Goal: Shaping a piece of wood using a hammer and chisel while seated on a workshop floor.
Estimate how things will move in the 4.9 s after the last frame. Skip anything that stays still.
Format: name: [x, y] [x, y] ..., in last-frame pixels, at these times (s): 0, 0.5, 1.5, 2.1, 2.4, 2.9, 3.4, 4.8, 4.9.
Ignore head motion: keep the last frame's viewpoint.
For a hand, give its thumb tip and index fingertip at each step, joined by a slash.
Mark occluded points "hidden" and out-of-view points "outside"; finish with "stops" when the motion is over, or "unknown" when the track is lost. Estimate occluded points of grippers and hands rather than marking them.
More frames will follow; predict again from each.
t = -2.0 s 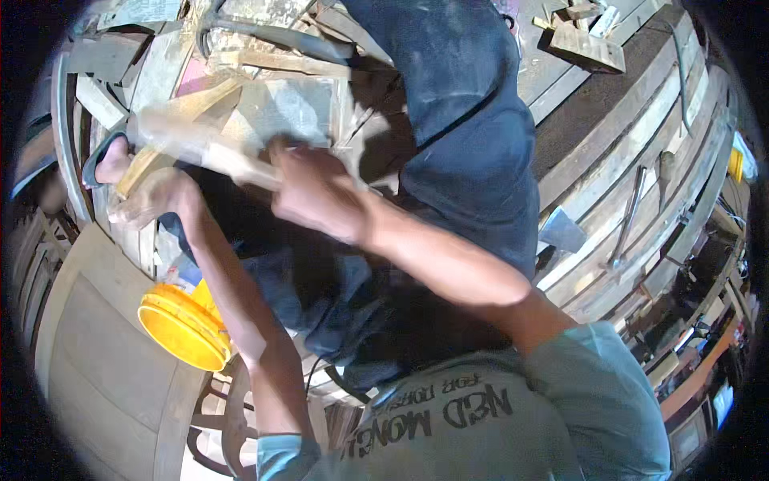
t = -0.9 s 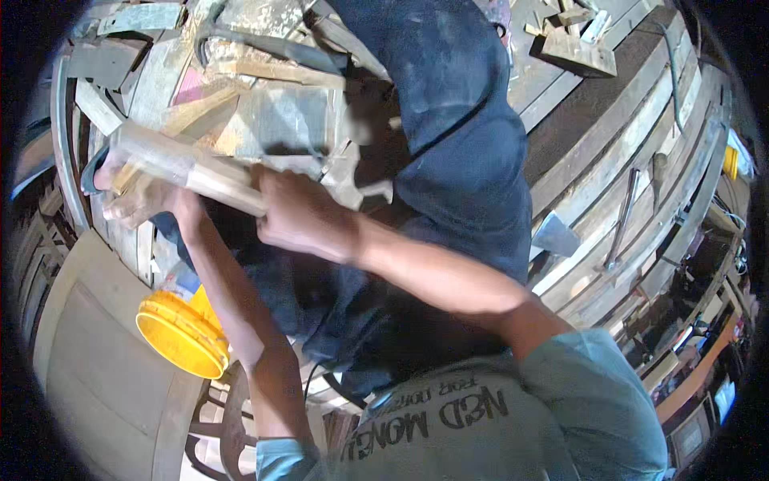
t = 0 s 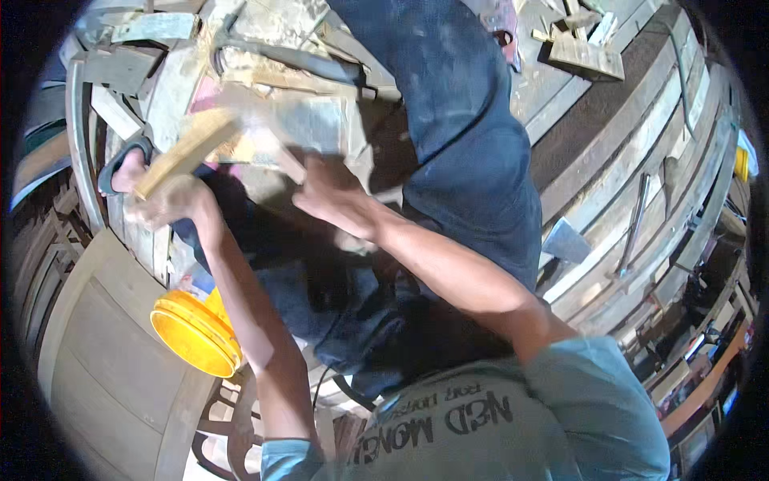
pale yellow curved wood piece: [184, 152] [192, 140] [176, 157] [190, 146] [185, 145] [178, 155] [174, 164] [189, 152] [189, 152]
wooden sanding stick with sandpaper: [294, 171] [257, 201] [260, 201] [244, 212] [251, 196] [233, 212] [271, 183] [284, 166] [298, 156]
left hand: [167, 147]/[142, 156] [144, 170]/[139, 152] [140, 182]/[124, 206] [153, 165]/[130, 191] [157, 168]/[138, 191] [130, 166]/[137, 160] [135, 160]/[142, 156] unknown
right hand: [295, 200]/[295, 176] [287, 217]/[283, 186] [270, 224]/[264, 183] [274, 236]/[270, 202] [281, 222]/[280, 189] [276, 222]/[265, 190] [280, 210]/[274, 178] [275, 202]/[272, 172] [284, 192]/[283, 162]

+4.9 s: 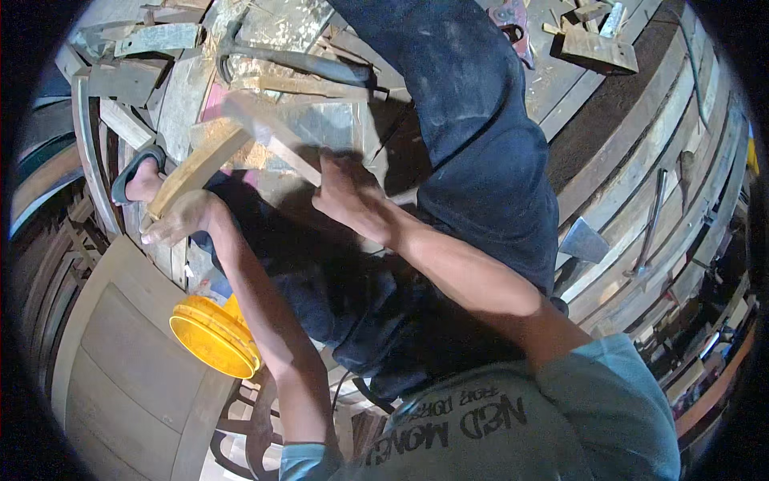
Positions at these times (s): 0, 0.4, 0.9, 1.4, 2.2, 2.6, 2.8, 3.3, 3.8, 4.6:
pale yellow curved wood piece: [198, 166] [194, 154] [178, 163] [191, 182] [203, 192] [242, 231] [248, 247] [212, 192] [215, 178] [219, 169]
wooden sanding stick with sandpaper: [306, 168] [257, 221] [255, 221] [295, 190] [313, 164] [307, 140] [273, 169] stops
left hand: [144, 170]/[151, 169] [148, 171]/[142, 189] [141, 188]/[138, 211] [158, 175]/[158, 203] [167, 210]/[172, 223] [179, 300]/[188, 290] [166, 295]/[177, 279] [204, 222]/[218, 177] [258, 220]/[240, 174] [261, 211]/[239, 171]
right hand: [296, 203]/[293, 172] [292, 240]/[282, 207] [281, 239]/[271, 208] [295, 220]/[289, 193] [331, 190]/[329, 161] [344, 172]/[349, 137] [288, 208]/[289, 202] [281, 234]/[257, 199] [287, 242]/[264, 196] [276, 231]/[257, 187]

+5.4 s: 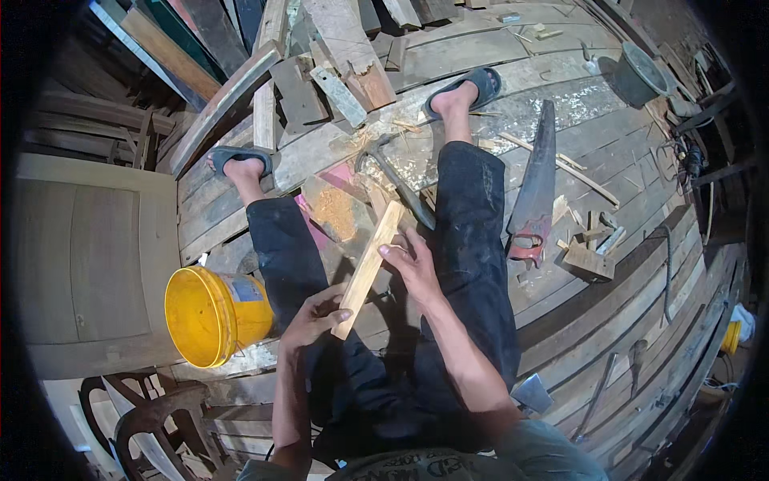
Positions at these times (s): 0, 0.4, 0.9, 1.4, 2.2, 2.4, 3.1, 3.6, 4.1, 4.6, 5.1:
pale yellow curved wood piece: [368, 269] [370, 268] [359, 262] [332, 255] [312, 252] [314, 257] [315, 257] [320, 256] [313, 259] [305, 261] [307, 262]
wooden sanding stick with sandpaper: [382, 207] [382, 207] [382, 207] [391, 237] [358, 278] [346, 289] [339, 293] [362, 281] [354, 280] [328, 292] [314, 295]
left hand: [348, 313]/[349, 284] [341, 316]/[342, 282] [309, 308]/[312, 269] [311, 279]/[301, 269] [279, 264]/[300, 248] [275, 265]/[289, 260] [281, 266]/[292, 261] [281, 263]/[293, 260] [283, 263]/[292, 261] [272, 271]/[281, 266] [271, 269]/[282, 265]
right hand: [383, 248]/[394, 220] [396, 240]/[400, 226] [398, 238]/[409, 221] [395, 240]/[414, 223] [379, 282]/[395, 256] [373, 293]/[385, 262] [373, 288]/[394, 287] [383, 274]/[404, 273] [380, 275]/[396, 274] [365, 298]/[378, 287] [351, 297]/[368, 284]

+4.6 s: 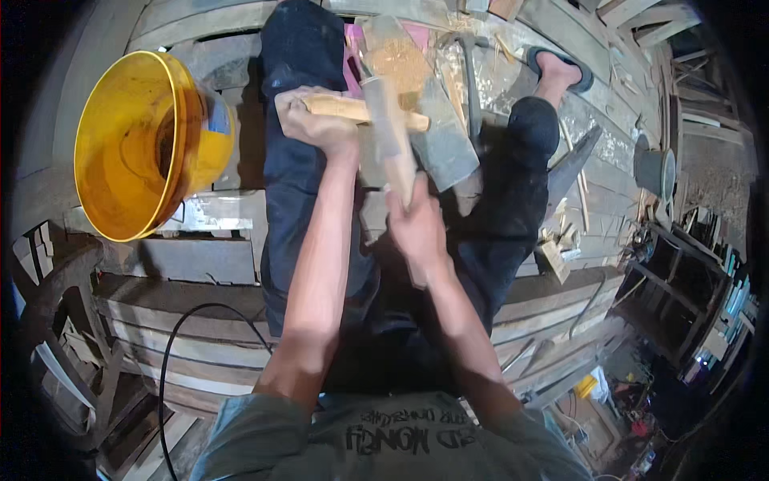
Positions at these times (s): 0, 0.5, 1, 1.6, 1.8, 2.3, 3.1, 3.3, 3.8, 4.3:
pale yellow curved wood piece: [358, 112] [354, 114] [368, 115] [357, 113] [367, 117] [383, 123] [414, 128] [421, 121] [413, 128] [407, 119]
wooden sanding stick with sandpaper: [401, 178] [394, 176] [428, 183] [439, 185] [446, 187] [427, 169] [466, 144] [453, 157] [462, 140] [448, 160]
left hand: [297, 103]/[312, 100] [296, 99]/[309, 100] [292, 102]/[318, 103] [267, 102]/[305, 90] [278, 104]/[319, 99] [303, 107]/[338, 115] [406, 134]/[399, 142] [401, 135]/[395, 149] [384, 135]/[383, 159] [378, 137]/[376, 158]
right hand: [396, 192]/[409, 185] [385, 185]/[404, 177] [417, 174]/[426, 182] [426, 187]/[432, 186] [440, 185]/[436, 186] [420, 180]/[433, 177] [462, 164]/[474, 146] [452, 170]/[466, 164] [453, 160]/[469, 155] [446, 176]/[460, 159]

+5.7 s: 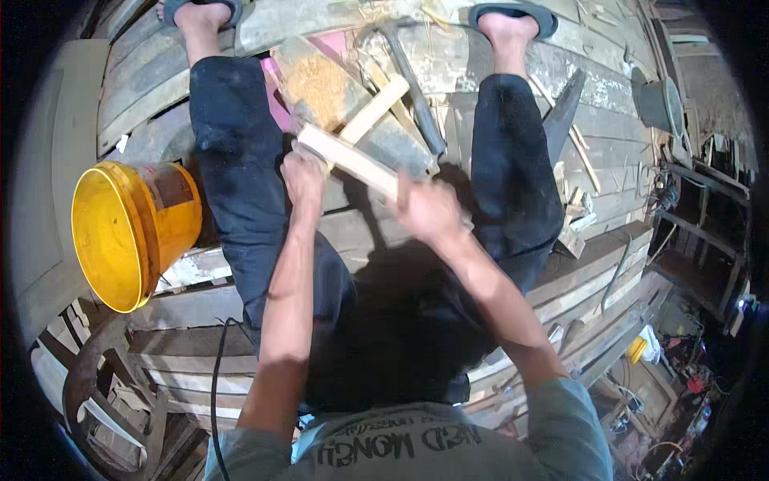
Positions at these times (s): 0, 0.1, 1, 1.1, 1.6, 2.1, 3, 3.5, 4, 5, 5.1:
pale yellow curved wood piece: [363, 123] [370, 121] [375, 122] [368, 128] [376, 123] [382, 119] [382, 122] [373, 122] [369, 121] [361, 127] [356, 123]
wooden sanding stick with sandpaper: [384, 180] [441, 118] [425, 136] [384, 186] [393, 163] [446, 121] [427, 133] [435, 126] [403, 166] [382, 193] [387, 180]
left hand: [302, 142]/[311, 156] [313, 131]/[324, 149] [321, 141]/[326, 155] [315, 146]/[319, 157] [319, 139]/[327, 157] [330, 144]/[328, 163] [331, 141]/[335, 158] [321, 135]/[326, 155] [316, 142]/[317, 155] stops
right hand: [386, 202]/[402, 174] [428, 137]/[450, 129] [411, 157]/[431, 147] [394, 197]/[408, 172] [399, 187]/[418, 153] [425, 147]/[446, 142] [415, 156]/[436, 148] [422, 142]/[444, 132] [407, 184]/[423, 160] [404, 180]/[423, 161] [405, 177]/[422, 157]

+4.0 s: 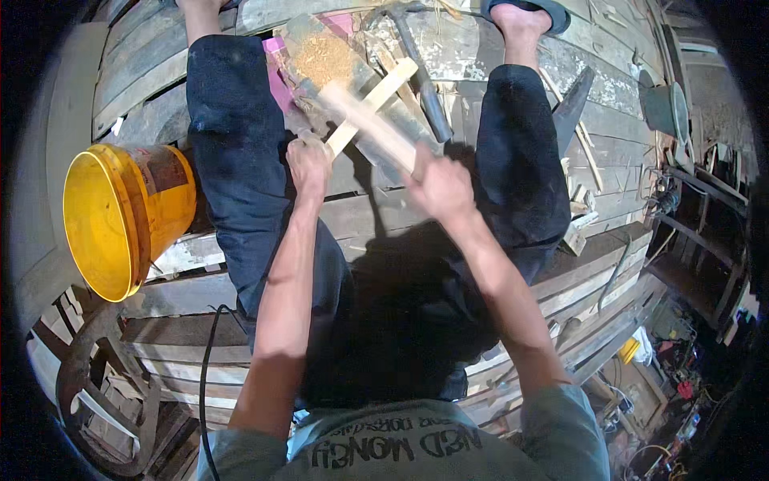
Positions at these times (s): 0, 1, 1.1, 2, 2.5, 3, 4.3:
wooden sanding stick with sandpaper: [402, 154] [380, 181] [386, 168] [434, 119] [391, 161] [381, 182] [444, 118]
right hand: [406, 173]/[423, 149] [403, 169]/[423, 149] [404, 166]/[422, 146] [416, 162]/[432, 157] [403, 172]/[423, 149] [391, 183]/[408, 160] [413, 152]/[433, 142]

